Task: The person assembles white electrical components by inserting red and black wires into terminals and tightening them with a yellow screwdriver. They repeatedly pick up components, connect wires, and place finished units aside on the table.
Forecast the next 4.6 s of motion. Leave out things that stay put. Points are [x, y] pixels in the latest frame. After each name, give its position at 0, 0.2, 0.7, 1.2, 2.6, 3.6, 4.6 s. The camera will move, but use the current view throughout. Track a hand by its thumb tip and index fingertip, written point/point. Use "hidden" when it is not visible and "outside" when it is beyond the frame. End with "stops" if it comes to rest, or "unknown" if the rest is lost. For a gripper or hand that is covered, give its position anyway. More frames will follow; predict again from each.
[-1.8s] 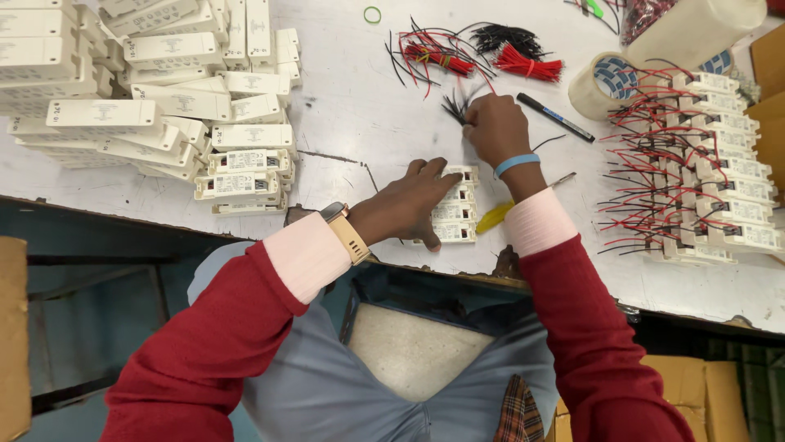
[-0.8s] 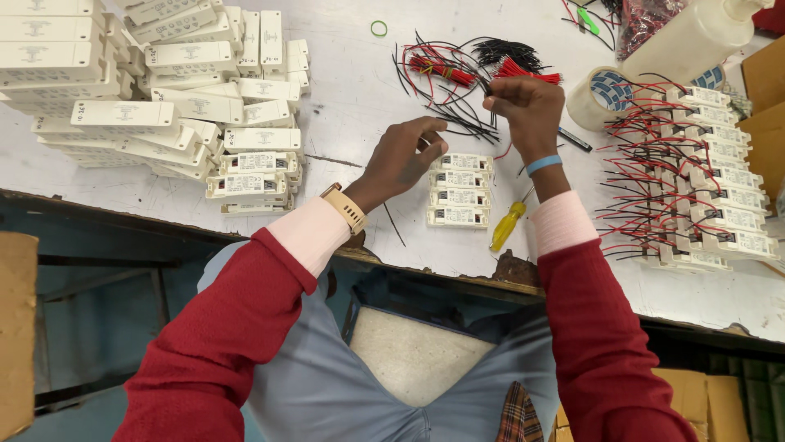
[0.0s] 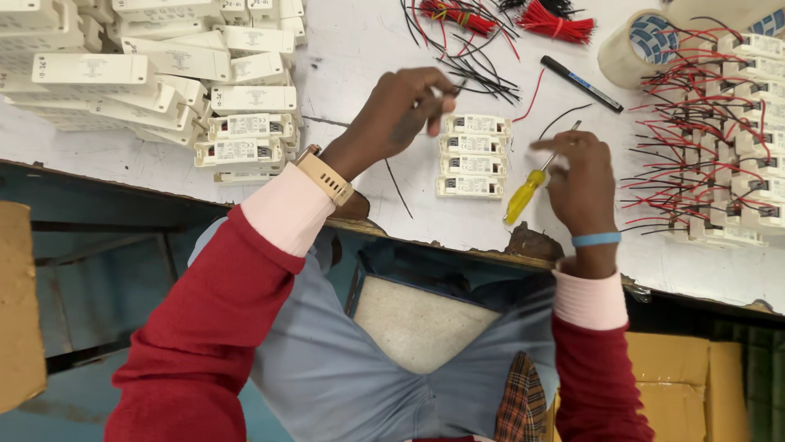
yellow screwdriver: [534, 183] [533, 190] [613, 142] [548, 32] [536, 20] [555, 24] [504, 93]
bunch of short black wires: [446, 93] [450, 114] [447, 107] [441, 103] [445, 110] [443, 135] [418, 140]
left hand: [453, 102]/[451, 103] [453, 119]/[448, 117] [451, 119]/[443, 123] [441, 116]/[442, 115] [449, 121]/[447, 116] [444, 152]/[442, 145] [433, 157]/[428, 146]
right hand: [550, 166]/[535, 144] [547, 198]/[530, 178] [575, 160]/[598, 141] [569, 5]/[545, 64] [517, 20]/[523, 67] [530, 46]/[528, 96] [441, 107]/[452, 72]

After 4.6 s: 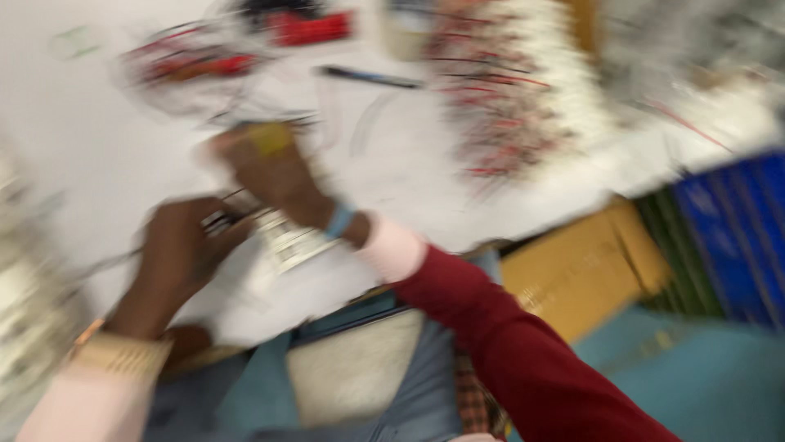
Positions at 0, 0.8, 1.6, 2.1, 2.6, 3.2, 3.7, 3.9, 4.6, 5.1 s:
yellow screwdriver: [263, 147] [303, 140] [326, 144] [292, 165] [296, 169] [307, 166] [395, 171] [380, 175] [296, 213] [333, 216]
bunch of short black wires: [221, 221] [210, 217] [249, 232] [262, 233] [266, 232] [234, 202] [212, 181] [214, 183] [225, 207] [233, 227]
left hand: [252, 226]/[242, 215] [239, 220]/[238, 201] [251, 239]/[249, 241] [267, 246]/[262, 246] [276, 247]/[269, 246] [283, 240]/[267, 239] [209, 192]/[207, 181] [205, 208]/[216, 187] [232, 245]/[210, 230] [260, 235]/[255, 220]
right hand: [232, 168]/[213, 133] [267, 139]/[244, 154] [299, 126]/[327, 167] [259, 149]/[300, 186] [259, 160]/[307, 194] [292, 162]/[290, 180] [359, 152]/[379, 201] [343, 172]/[346, 204] [253, 228]/[292, 243] [306, 230]/[312, 217]

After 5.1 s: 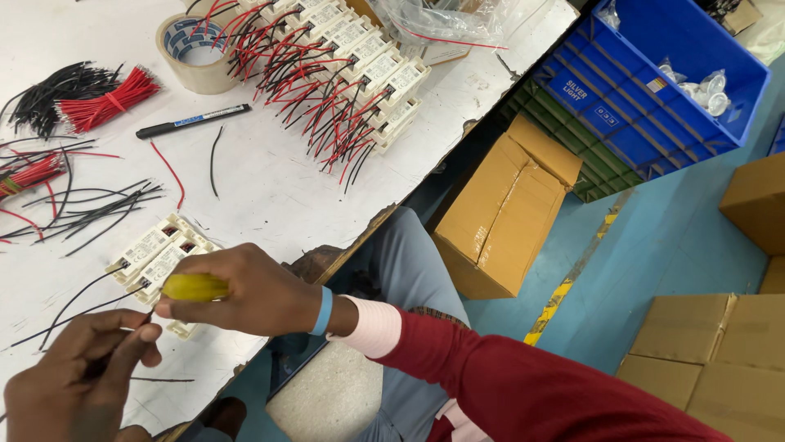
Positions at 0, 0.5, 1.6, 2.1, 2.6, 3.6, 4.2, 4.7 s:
yellow screwdriver: [199, 287] [223, 264] [172, 280] [156, 285] [61, 181] [78, 162] [92, 189] [70, 190]
bunch of short black wires: [116, 346] [139, 357] [232, 310] [221, 312] [191, 307] hidden [143, 322] [143, 322]
red wire bundle with yellow band: [24, 178] [24, 178] [24, 178] [24, 178] [24, 178] [45, 208] [38, 204] [11, 202]
left hand: [150, 339]/[141, 325] [168, 358]/[164, 351] [204, 339]/[198, 342] [203, 339]/[189, 344] [199, 338]/[169, 359] [14, 281]/[16, 267] [20, 303]/[34, 298] outside
right hand: [167, 318]/[180, 299] [196, 294]/[196, 287] [151, 260]/[200, 288] [111, 289]/[188, 299] [36, 230]/[60, 208] [84, 187]/[71, 161] [72, 190]/[47, 184] [60, 179]/[44, 180]

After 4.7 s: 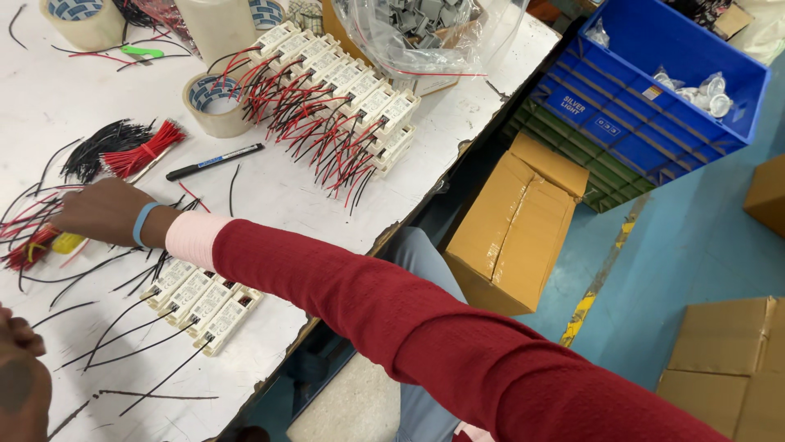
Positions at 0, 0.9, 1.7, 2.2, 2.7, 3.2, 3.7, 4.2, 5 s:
yellow screwdriver: [81, 233] [135, 227] [79, 284] [103, 308] [168, 325] [173, 331] [227, 329] [248, 275] [176, 222]
white electrical component: [189, 292] [189, 292] [189, 292] hidden hidden hidden [188, 313] [215, 278] [188, 299]
white electrical component: [208, 306] [208, 306] [208, 306] hidden hidden hidden hidden [222, 295] [215, 304]
white electrical component: [228, 320] [228, 320] hidden hidden hidden hidden [224, 347] [251, 300] [249, 302]
red wire bundle with yellow band: [34, 246] [63, 234] [73, 236] [73, 236] [73, 236] [73, 236] [73, 236] hidden hidden
few short red wires: hidden [27, 320] [12, 290] [70, 328] [141, 336] [89, 337] [116, 333] [141, 303] [174, 304]
left hand: outside/[22, 324] outside/[20, 317] [30, 335]/[50, 318] [47, 322]/[58, 331] [125, 333]/[124, 315] [113, 332]/[113, 323] [104, 335]/[107, 339] [134, 307]/[133, 307] [181, 307]/[177, 309]
right hand: [73, 225]/[60, 226] [120, 232]/[108, 227] [38, 311]/[47, 280] [79, 339]/[68, 275] [141, 351]/[137, 266] [148, 349]/[129, 281] [232, 333]/[197, 324] [231, 298]/[223, 279] [160, 191]/[196, 224]

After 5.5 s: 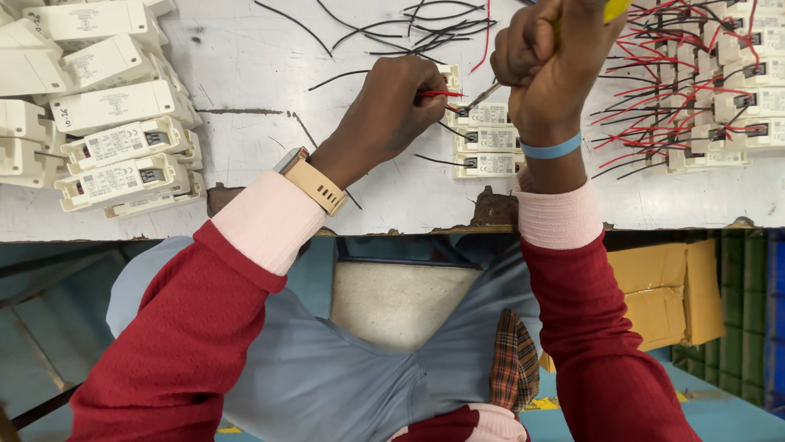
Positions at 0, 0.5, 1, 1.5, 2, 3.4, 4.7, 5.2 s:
yellow screwdriver: [558, 34] [551, 35] outside outside outside [557, 13] outside outside
few short red wires: [437, 93] [442, 83] [433, 79] [419, 73] [424, 80] [444, 74] [444, 104] [476, 135]
left hand: [440, 101]/[432, 97] [450, 91]/[446, 86] [445, 95]/[434, 86] [435, 84]/[413, 79] [440, 90]/[420, 88] [463, 95]/[458, 77] [460, 112]/[451, 103] [470, 139]/[468, 134]
right hand: outside/[553, 51] outside/[536, 48] outside outside/[464, 24] outside/[490, 39] outside/[507, 46] [708, 238]/[697, 238] [778, 216]/outside

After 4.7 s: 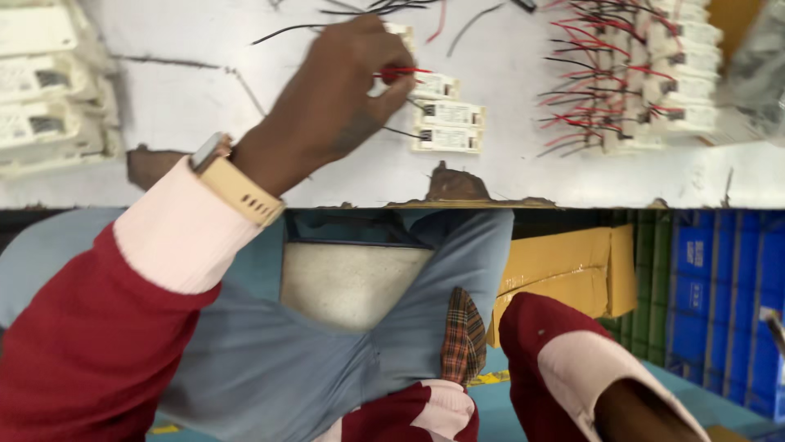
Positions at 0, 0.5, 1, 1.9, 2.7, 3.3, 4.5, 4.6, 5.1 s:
yellow screwdriver: [774, 329] [713, 284] [551, 61] [539, 43] [568, 55] [574, 89] [566, 93] stops
few short red wires: [400, 72] [432, 108] [436, 107] [437, 106] [427, 88] [457, 133] [450, 131] stops
left hand: [416, 81]/[407, 72] [427, 113]/[425, 108] [425, 108]/[415, 108] [430, 109]/[423, 108] [426, 84]/[426, 83] [453, 127]/[442, 127] [454, 131]/[433, 132] stops
right hand: [643, 206]/[634, 209] [700, 185]/[716, 163] [621, 14]/[554, 64] outside/[520, 57] [636, 6]/[558, 55] [633, 47]/[559, 99] [624, 52]/[553, 106] [623, 50]/[552, 104] [612, 46]/[551, 103]

